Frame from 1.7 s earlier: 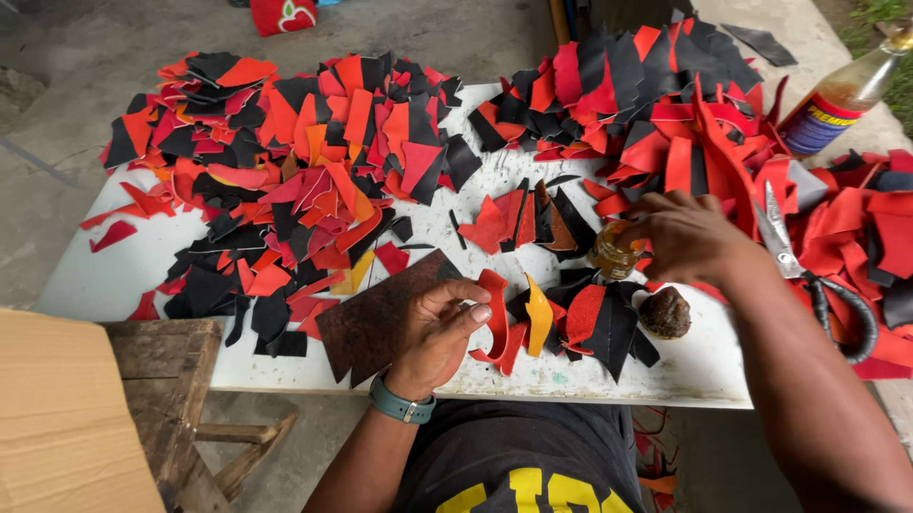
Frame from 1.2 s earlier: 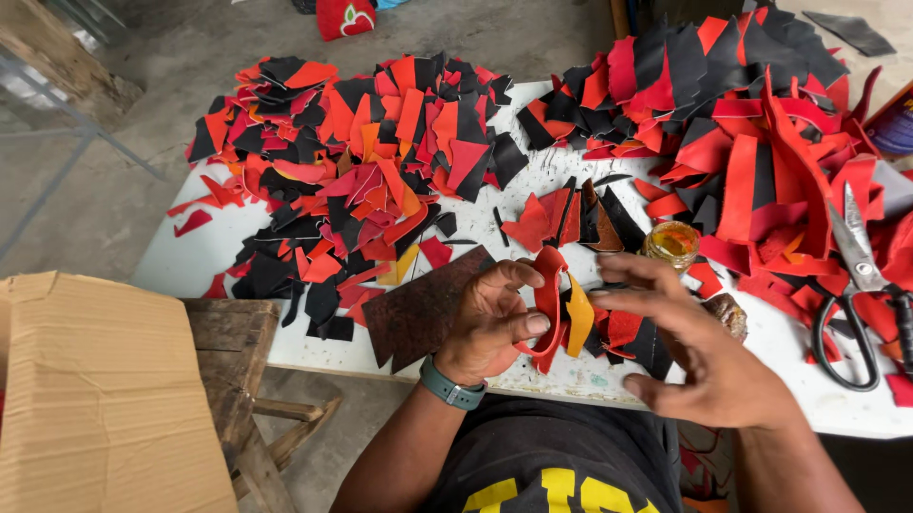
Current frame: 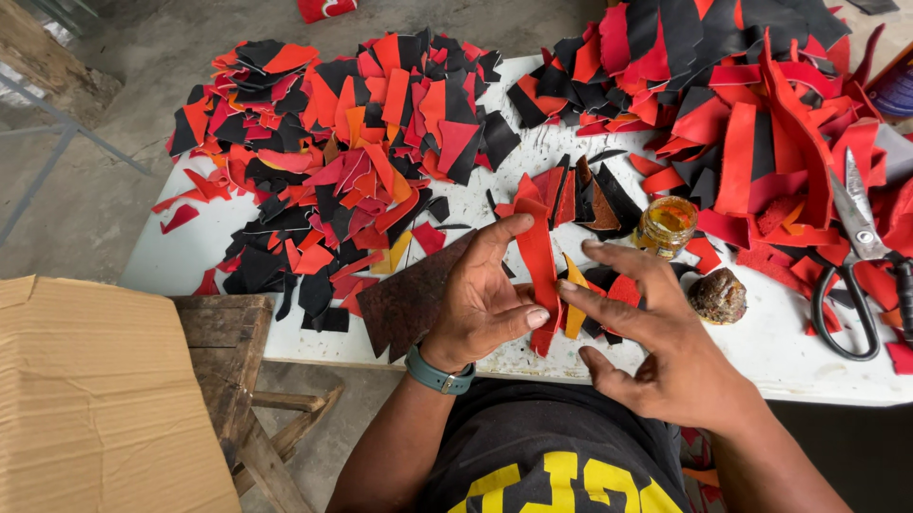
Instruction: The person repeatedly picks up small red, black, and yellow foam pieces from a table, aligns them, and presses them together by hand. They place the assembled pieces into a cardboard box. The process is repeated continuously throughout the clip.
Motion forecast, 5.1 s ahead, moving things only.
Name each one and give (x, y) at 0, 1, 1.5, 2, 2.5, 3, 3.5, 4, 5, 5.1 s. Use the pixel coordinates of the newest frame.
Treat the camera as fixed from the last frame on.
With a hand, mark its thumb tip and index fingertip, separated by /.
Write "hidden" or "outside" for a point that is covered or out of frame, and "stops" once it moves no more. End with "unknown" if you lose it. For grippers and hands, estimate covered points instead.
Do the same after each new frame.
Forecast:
curved red foam strip: (536, 264) (521, 267) (558, 170) (527, 205) stops
orange foam strip: (355, 125) (355, 125) (355, 125) (355, 125) (355, 125) (355, 125) (423, 205) (452, 247) (443, 224) (436, 225)
left hand: (541, 310)/(527, 217) (523, 259)/(521, 226) (547, 173)/(544, 147) (520, 210)/(519, 206) (502, 217)/(507, 191) (416, 176)/(420, 173) (426, 231)/(420, 223) (447, 250)/(427, 230) (436, 246)/(418, 215) (425, 245)/(408, 218)
right hand: (592, 359)/(566, 298) (621, 367)/(611, 331) (719, 338)/(744, 281) (695, 340)/(710, 285) (693, 324)/(711, 283) (680, 328)/(692, 281) (694, 320)/(708, 275) (714, 262)/(714, 208) (475, 279)/(474, 177) (460, 286)/(464, 181)

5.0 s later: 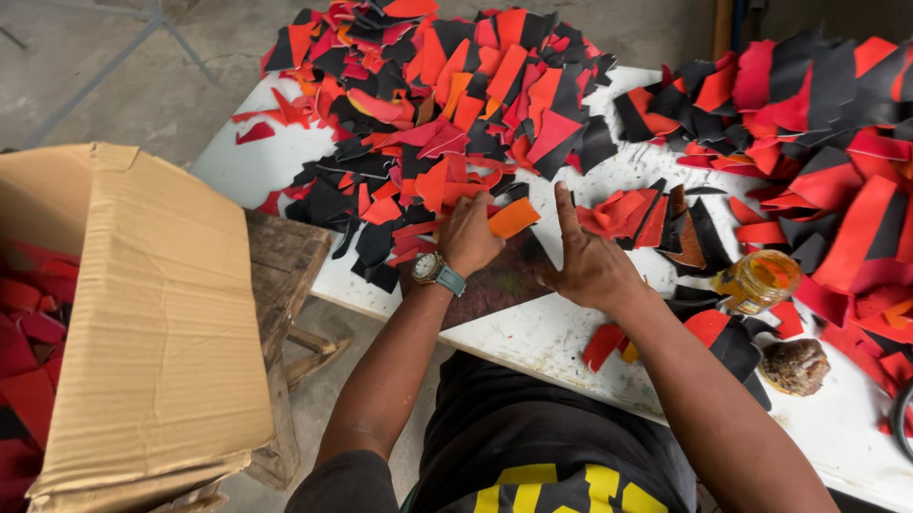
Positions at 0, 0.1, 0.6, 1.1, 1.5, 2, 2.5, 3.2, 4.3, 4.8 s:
dark brown rectangular sheet: (499, 279) (492, 278) (485, 270) (480, 268) (476, 262) (483, 237) (625, 156) outside (524, 270) (524, 279)
orange foam strip: (512, 218) (504, 217) (492, 180) (473, 170) (454, 161) (449, 153) (539, 146) (597, 201) hidden outside
left hand: (499, 236)/(490, 202) (489, 233)/(481, 202) (484, 206)/(478, 200) (467, 191)/(462, 177) (452, 171)/(448, 166) (448, 161)/(444, 160) (515, 169)/(515, 155) (582, 198)/(583, 193) (436, 239)/(430, 224) (451, 172)/(448, 171)
right hand: (540, 281)/(569, 182) (520, 283)/(555, 183) (511, 275)/(566, 181) (500, 274)/(531, 190) (501, 262)/(530, 176) (516, 238)/(541, 157) (660, 194)/(741, 103) outside (582, 251)/(601, 148) (768, 297)/(795, 231)

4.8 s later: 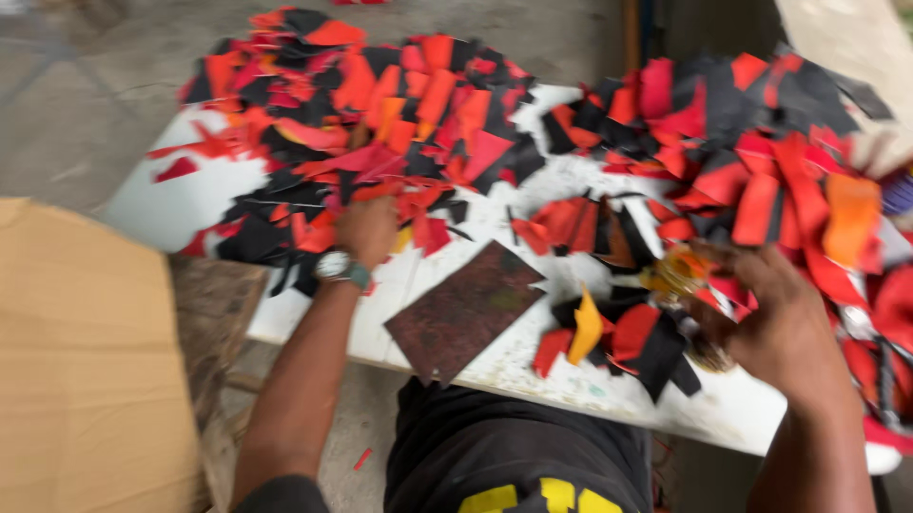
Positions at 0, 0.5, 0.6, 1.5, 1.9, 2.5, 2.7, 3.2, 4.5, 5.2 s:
long red foam strip: (382, 192) (427, 255) (433, 261) (474, 322) (470, 284) hidden hidden hidden hidden (868, 214)
pointed orange-red foam piece: hidden hidden hidden hidden hidden hidden hidden hidden (394, 239) (570, 299)
left hand: (392, 206)/(389, 205) (427, 274)/(429, 252) (430, 280)/(431, 254) (440, 302)/(427, 292) (433, 263)/(428, 261) (697, 512)/(721, 490) outside (625, 412)/(658, 384) (397, 248)/(387, 240) (539, 313)/(538, 286)
right hand: (675, 306)/(688, 248) (689, 330)/(679, 268) (692, 329)/(680, 268) (747, 313)/(732, 274) unknown

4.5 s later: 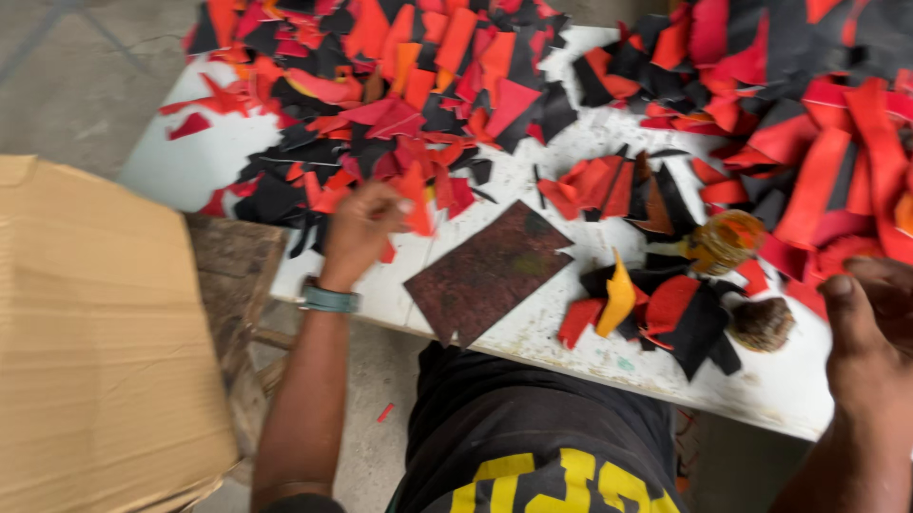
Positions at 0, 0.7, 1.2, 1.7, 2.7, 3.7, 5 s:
pointed orange-red foam piece: (414, 200) (598, 265) outside hidden hidden hidden hidden
crimson foam piece: hidden hidden hidden hidden (512, 168) (509, 281) (495, 275)
left hand: (416, 209)/(406, 201) (564, 279)/(564, 251) (521, 286)/(516, 263) (385, 175)/(379, 168) (504, 172)/(477, 172) (472, 224)/(465, 219) (469, 246)/(461, 243)
right hand: (836, 290)/(854, 283) (630, 298)/(702, 230) outside (763, 293)/(797, 279) (542, 225)/(623, 134) (529, 278)/(529, 206) (527, 290)/(510, 215)

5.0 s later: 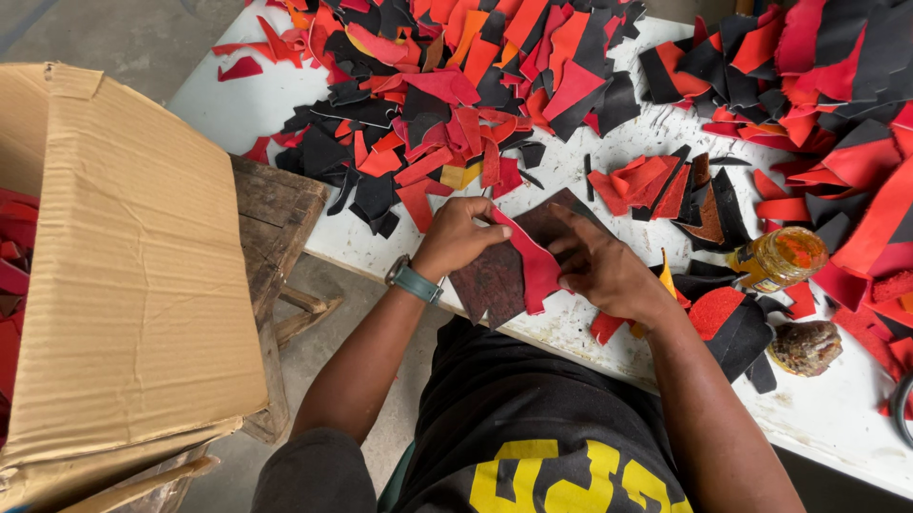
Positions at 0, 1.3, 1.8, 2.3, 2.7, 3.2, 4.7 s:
black triangular foam piece: hidden hidden hidden (482, 168) (447, 198) (452, 191) (514, 256)
small brown foam piece: (434, 51) (434, 51) (437, 47) (492, 127) (519, 170) stops
left hand: (507, 231)/(499, 226) (550, 245)/(549, 227) (453, 81)/(414, 35) (474, 177)/(490, 147) (444, 151)/(442, 139) (448, 178)/(438, 168) (497, 256)/(488, 236)

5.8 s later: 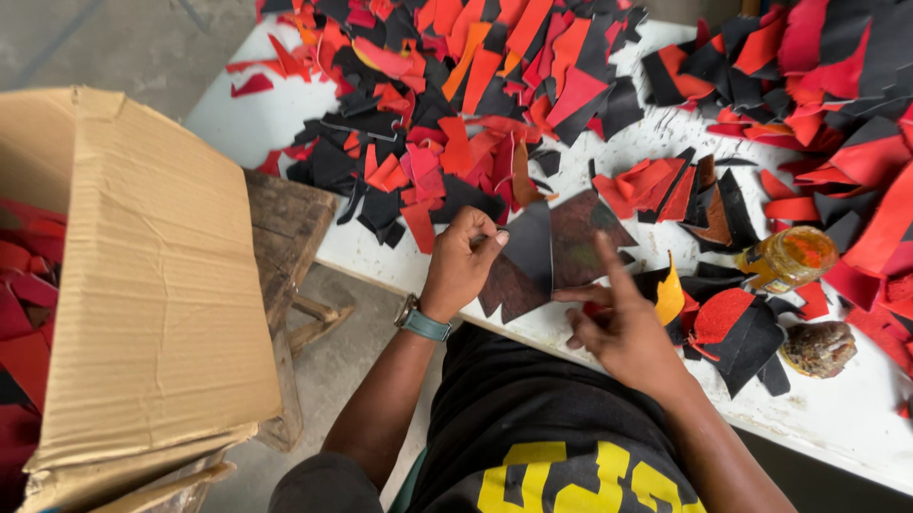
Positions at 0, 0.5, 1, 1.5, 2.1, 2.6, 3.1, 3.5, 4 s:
black triangular foam piece: (529, 245) (615, 261) (625, 295) (625, 291) (518, 259) (518, 256) (543, 236) (606, 238) (651, 228)
left hand: (507, 237)/(493, 231) (617, 257)/(628, 230) (628, 283)/(649, 253) (633, 280)/(655, 246) (520, 248)/(517, 218) (510, 269)/(498, 238) (532, 241)/(523, 221) (588, 270)/(599, 230) (627, 264)/(651, 217)
right hand: (579, 318)/(607, 230) (673, 271)/(750, 194) (691, 341)/(708, 263) (661, 356)/(678, 294) (585, 351)/(585, 249) (569, 347)/(571, 247) (828, 301)/(828, 239) (814, 302)/(773, 255) (830, 324)/(834, 253)

